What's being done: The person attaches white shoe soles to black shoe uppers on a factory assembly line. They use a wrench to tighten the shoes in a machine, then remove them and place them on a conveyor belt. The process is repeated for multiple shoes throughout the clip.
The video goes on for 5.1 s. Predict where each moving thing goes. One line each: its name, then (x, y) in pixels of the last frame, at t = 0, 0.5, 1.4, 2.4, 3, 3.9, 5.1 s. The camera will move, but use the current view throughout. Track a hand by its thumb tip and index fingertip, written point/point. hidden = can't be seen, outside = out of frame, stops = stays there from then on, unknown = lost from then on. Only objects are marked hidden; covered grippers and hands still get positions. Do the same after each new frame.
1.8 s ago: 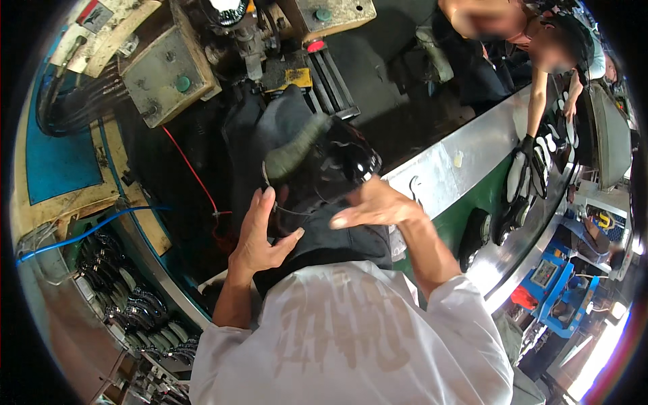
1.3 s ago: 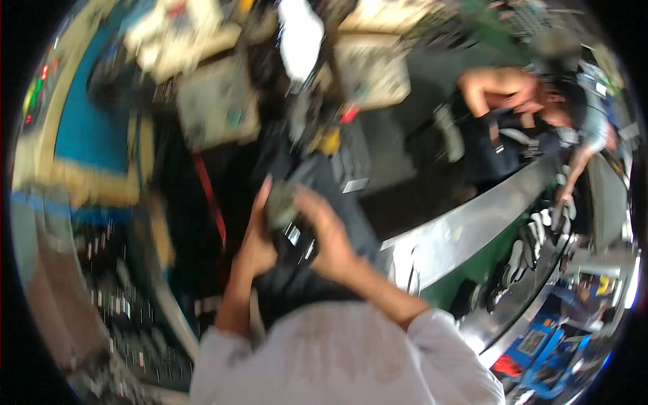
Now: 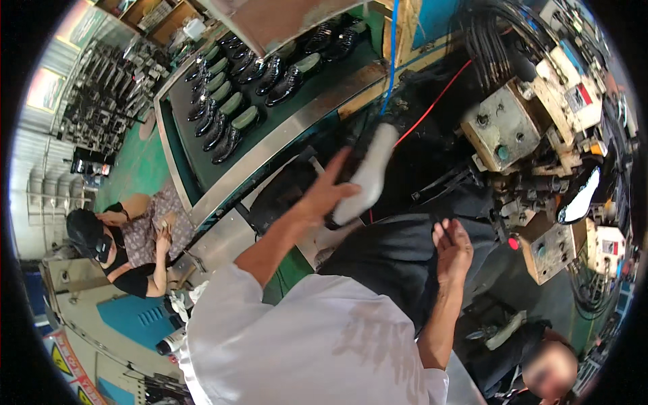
black shoe with white insole: (362, 174) (184, 175) hidden hidden hidden hidden hidden
black shoe with white insole: (381, 402) (381, 402) (381, 402) (393, 382) (474, 278) (473, 291) (466, 250)
left hand: (357, 193)/(348, 151) (206, 194)/(188, 174) (466, 217)/(477, 216) (448, 335)/(461, 334) (465, 274)/(478, 263) (502, 249)/(506, 242) (454, 248)/(457, 231)
right hand: (463, 228)/(455, 220) (459, 224)/(454, 219) (438, 369)/(439, 367) (392, 393)/(393, 377) (473, 295)/(467, 285) (485, 261)/(505, 256) (422, 340)/(430, 349)

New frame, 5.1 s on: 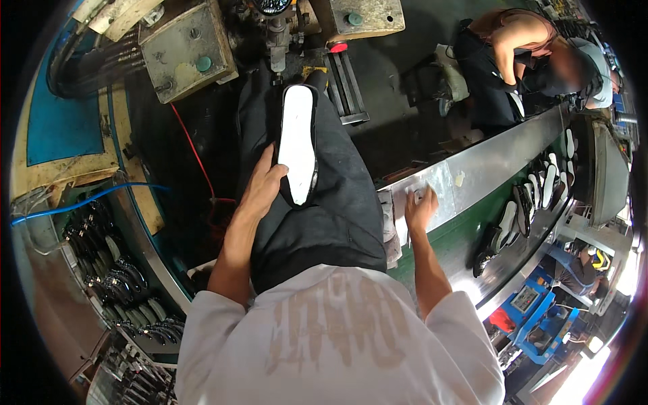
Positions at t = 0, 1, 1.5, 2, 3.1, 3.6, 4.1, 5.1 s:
black shoe with white insole: (298, 144) (305, 146) (304, 146) (300, 147) (304, 159) (309, 152) (307, 157) (324, 160)
metal lasting pliers: (416, 202) (322, 137) (308, 113) (301, 141) (319, 181) (331, 174) (326, 145) hidden
left hand: (289, 162)/(279, 143) (308, 161)/(280, 131) (297, 137)/(279, 127) (309, 180)/(283, 140) (309, 196)/(275, 162) (302, 172)/(283, 150) (308, 173)/(279, 147) (342, 183)/(355, 161)
right hand: (410, 191)/(426, 183) (331, 149)/(349, 150) (315, 125)/(330, 124) (312, 158)/(326, 164) (330, 186)/(340, 176) (342, 184)/(358, 179) (349, 150)/(349, 137) (356, 186)/(379, 142)

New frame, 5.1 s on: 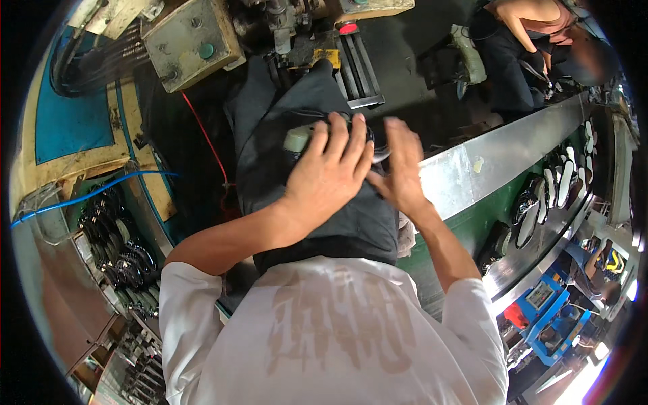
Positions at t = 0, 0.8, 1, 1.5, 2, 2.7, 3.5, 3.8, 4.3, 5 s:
black shoe with white insole: hidden outside outside outside outside outside (155, 60) (187, 30) (228, 21) (292, 53)
black shoe with white insole: (332, 142) (310, 139) (265, 126) (250, 134) (252, 132) (363, 0) outside outside hidden hidden
left hand: (351, 166)/(365, 142) (314, 171)/(295, 98) (250, 103)/(242, 79) (232, 108)/(235, 99) (241, 117)/(249, 104) outside (178, 106)/(191, 77) (207, 85)/(205, 59) (224, 75)/(237, 58) (298, 123)/(253, 70)
right hand: (370, 170)/(392, 124) (327, 164)/(346, 113) (308, 176)/(319, 101) (301, 186)/(267, 173) (313, 189)/(273, 174) (368, 87)/(359, 37) outside outside outside (316, 29)/(303, 14)

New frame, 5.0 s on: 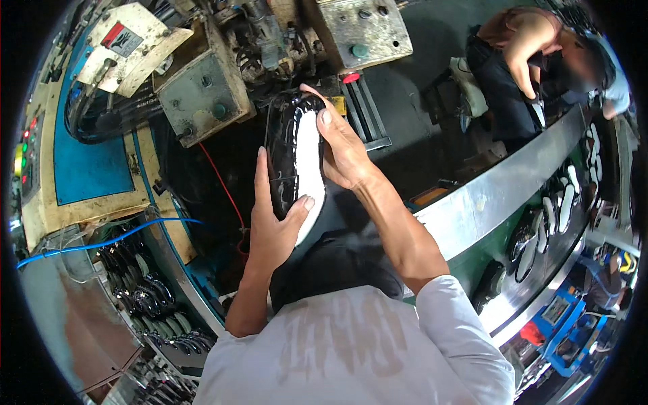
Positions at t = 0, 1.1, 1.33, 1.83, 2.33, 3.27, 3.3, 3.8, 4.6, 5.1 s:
black shoe with white insole: (298, 167) (225, 353) (221, 370) hidden hidden hidden hidden hidden hidden hidden
black shoe with white insole: hidden hidden hidden hidden hidden outside outside outside outside (225, 2)
black shoe with white insole: (490, 283) (490, 283) (490, 283) (490, 283) (490, 283) (405, 235) (394, 232) (343, 224) (345, 192) (338, 27)
left hand: (308, 201)/(264, 150) (230, 350)/(215, 357) (240, 368)/(221, 370) (197, 315)/(194, 308) (327, 232)/(337, 222) (409, 178)/(416, 162) (396, 168)/(402, 159) (317, 172)/(322, 156) (316, 148)/(315, 156) (241, 4)/outside
right hand: (318, 114)/(304, 88) (264, 212)/(266, 201) (275, 190)/(279, 183) (403, 206)/(397, 203) (432, 326)/(437, 332) (430, 239)/(386, 222) (420, 233)/(373, 219) (346, 238)/(355, 211) (360, 251)/(345, 224) (350, 112)/(331, 56)

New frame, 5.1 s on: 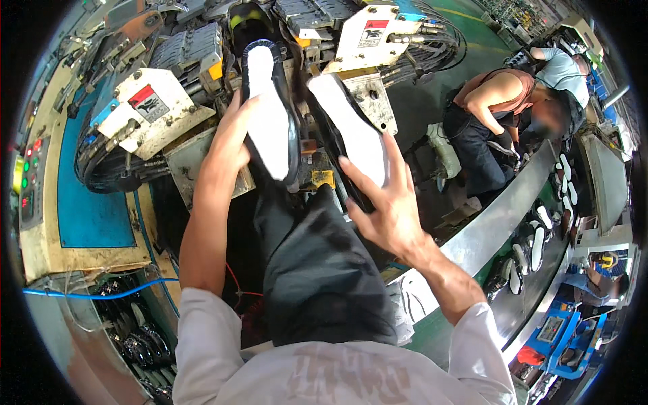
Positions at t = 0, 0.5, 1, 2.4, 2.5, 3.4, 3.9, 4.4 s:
black shoe with white insole: (269, 113) (189, 191) (211, 315) (263, 249) (282, 268) (382, 316) (362, 311) (357, 319)
black shoe with white insole: (349, 137) (276, 81) (277, 92) (281, 89) stops
left hand: (261, 96)/(264, 87) (235, 203)/(199, 146) (216, 299)/(245, 237) (233, 231)/(281, 223) (259, 246)/(290, 236) (334, 286)/(318, 251) (331, 283)/(312, 251) (327, 295)/(314, 264)
right hand: (355, 204)/(343, 162) (282, 139)/(269, 101) (281, 147)/(269, 109) (269, 178)/(253, 128) (286, 227)/(270, 174) (362, 268)/(351, 211) (334, 284)/(352, 228) (341, 267)/(339, 233)

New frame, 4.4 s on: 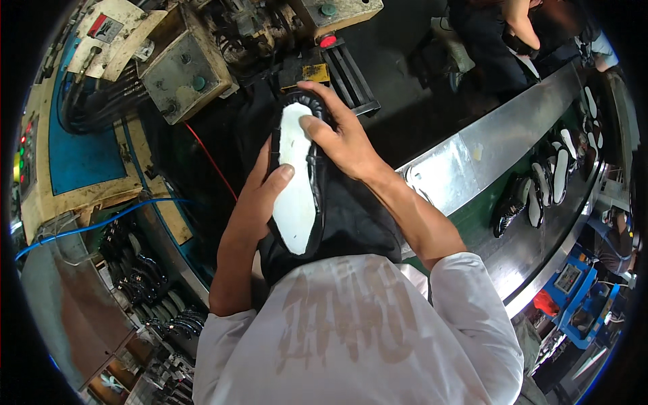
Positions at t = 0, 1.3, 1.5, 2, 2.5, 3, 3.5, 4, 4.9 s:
black shoe with white insole: (298, 176) (294, 165) (295, 166) (315, 163) (291, 171) (202, 337) (227, 353) (223, 350) (207, 342)
black shoe with white insole: outside outside outside outside outside outside outside outside (306, 165)
metal lasting pliers: (415, 184) (334, 75) (314, 126) (330, 62) (317, 109) (318, 107) (308, 124) (316, 137) (336, 83)
left hand: (286, 165)/(281, 137) (300, 158)/(286, 142) (299, 156)/(286, 143) (323, 157)/(289, 142) (291, 160)/(280, 146) (205, 318)/(193, 324) (226, 343)/(216, 340) (177, 21)/(198, 20) (314, 175)/(278, 145)
right hand: (299, 123)/(299, 89) (335, 100)/(343, 98) (334, 143)/(335, 131) (315, 94)/(324, 82) (331, 123)/(328, 113) (329, 125)/(327, 118) (318, 141)/(323, 128) (321, 153)/(324, 142) (354, 109)/(354, 88)

